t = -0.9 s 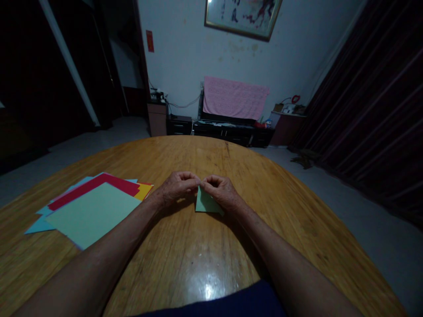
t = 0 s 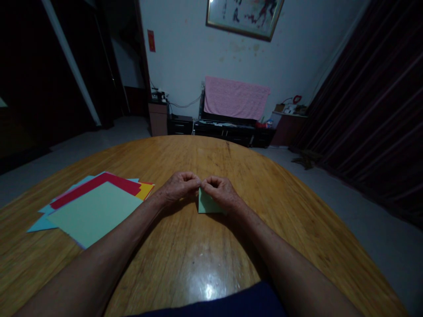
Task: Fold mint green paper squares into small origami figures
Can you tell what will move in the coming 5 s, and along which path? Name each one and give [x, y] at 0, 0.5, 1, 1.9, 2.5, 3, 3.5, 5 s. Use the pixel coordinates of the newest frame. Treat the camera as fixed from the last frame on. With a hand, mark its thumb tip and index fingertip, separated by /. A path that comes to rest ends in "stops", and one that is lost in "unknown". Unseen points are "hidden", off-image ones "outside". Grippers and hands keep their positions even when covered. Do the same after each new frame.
folded mint green paper: [208, 203] [207, 202] [210, 198] [207, 199] [208, 200] [200, 181] [204, 176] [201, 177]
left hand: [202, 183]/[198, 187] [202, 182]/[198, 187] [203, 180]/[203, 181] [202, 182]/[200, 183] [201, 182]/[199, 186] [189, 170]/[186, 173] [190, 168]/[188, 172] [203, 180]/[205, 182]
right hand: [201, 184]/[205, 190] [200, 184]/[204, 190] [205, 179]/[208, 184] [203, 181]/[204, 185] [201, 182]/[204, 188] [211, 180]/[211, 182] [214, 175]/[212, 176] [207, 178]/[201, 174]

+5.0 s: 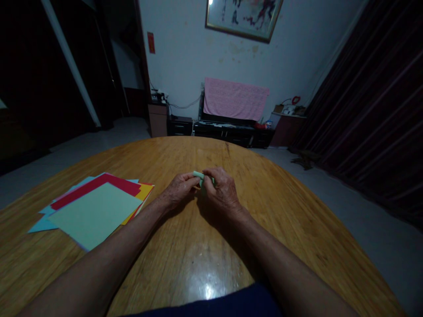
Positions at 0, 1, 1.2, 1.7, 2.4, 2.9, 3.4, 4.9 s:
folded mint green paper: [200, 177] [197, 184] [198, 186] [204, 193] [206, 196] [206, 199] stops
left hand: [203, 180]/[205, 182] [196, 181]/[196, 183] [198, 181]/[196, 185] [202, 185]/[202, 187] [199, 180]/[199, 186] stops
right hand: [207, 178]/[200, 175] [207, 188]/[197, 179] [205, 184]/[199, 181] [202, 180]/[203, 179] [203, 182]/[203, 183] [202, 184]/[203, 185] [204, 188]/[202, 188] [201, 184]/[202, 189]

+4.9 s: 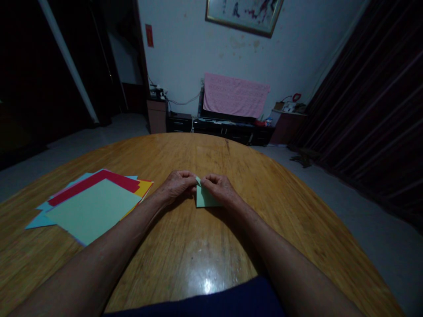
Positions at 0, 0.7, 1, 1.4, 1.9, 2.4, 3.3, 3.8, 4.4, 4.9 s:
folded mint green paper: [204, 196] [204, 198] [207, 198] [207, 198] [207, 198] [206, 199] [205, 203] [207, 206] [206, 207] [203, 206]

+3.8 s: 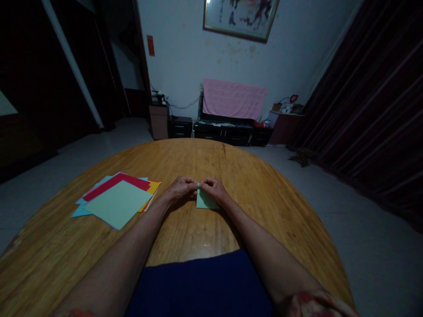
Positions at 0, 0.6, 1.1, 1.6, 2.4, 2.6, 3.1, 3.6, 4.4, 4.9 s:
left hand: [201, 186]/[197, 187] [197, 185]/[195, 189] [196, 184]/[194, 188] [197, 181]/[196, 181] [198, 181]/[196, 185] [198, 181]/[196, 184] [199, 181]/[197, 184] [197, 182]/[195, 185] [196, 180]/[194, 183] [196, 178]/[193, 184]

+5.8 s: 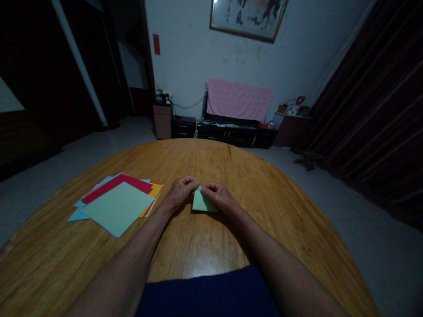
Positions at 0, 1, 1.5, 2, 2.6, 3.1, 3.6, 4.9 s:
folded mint green paper: [201, 202] [199, 198] [203, 189] [200, 185] [200, 184] [200, 187] [197, 188] [197, 190]
left hand: [200, 184]/[197, 187] [198, 180]/[196, 183] [202, 182]/[201, 183] [202, 184]/[203, 188] [202, 182]/[204, 182] [199, 184]/[203, 183] unknown
right hand: [201, 190]/[203, 193] [203, 191]/[206, 195] [202, 184]/[203, 188] [198, 187]/[200, 190] [200, 188]/[201, 186] [199, 186]/[203, 184] [199, 187]/[201, 182] [199, 193]/[198, 179]

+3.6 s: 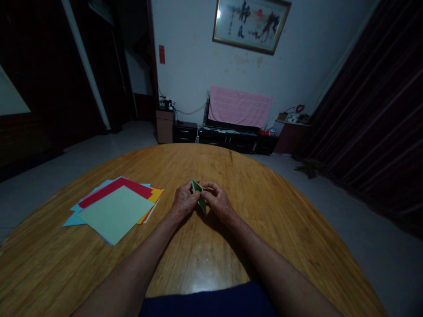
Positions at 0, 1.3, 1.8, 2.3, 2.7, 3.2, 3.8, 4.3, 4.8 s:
right hand: [201, 193]/[203, 187] [201, 199]/[200, 184] [202, 189]/[202, 181] [202, 196]/[204, 179] [204, 194]/[207, 178] [203, 189]/[203, 182] [207, 189]/[208, 182] [208, 187]/[210, 181] [210, 183]/[210, 184]

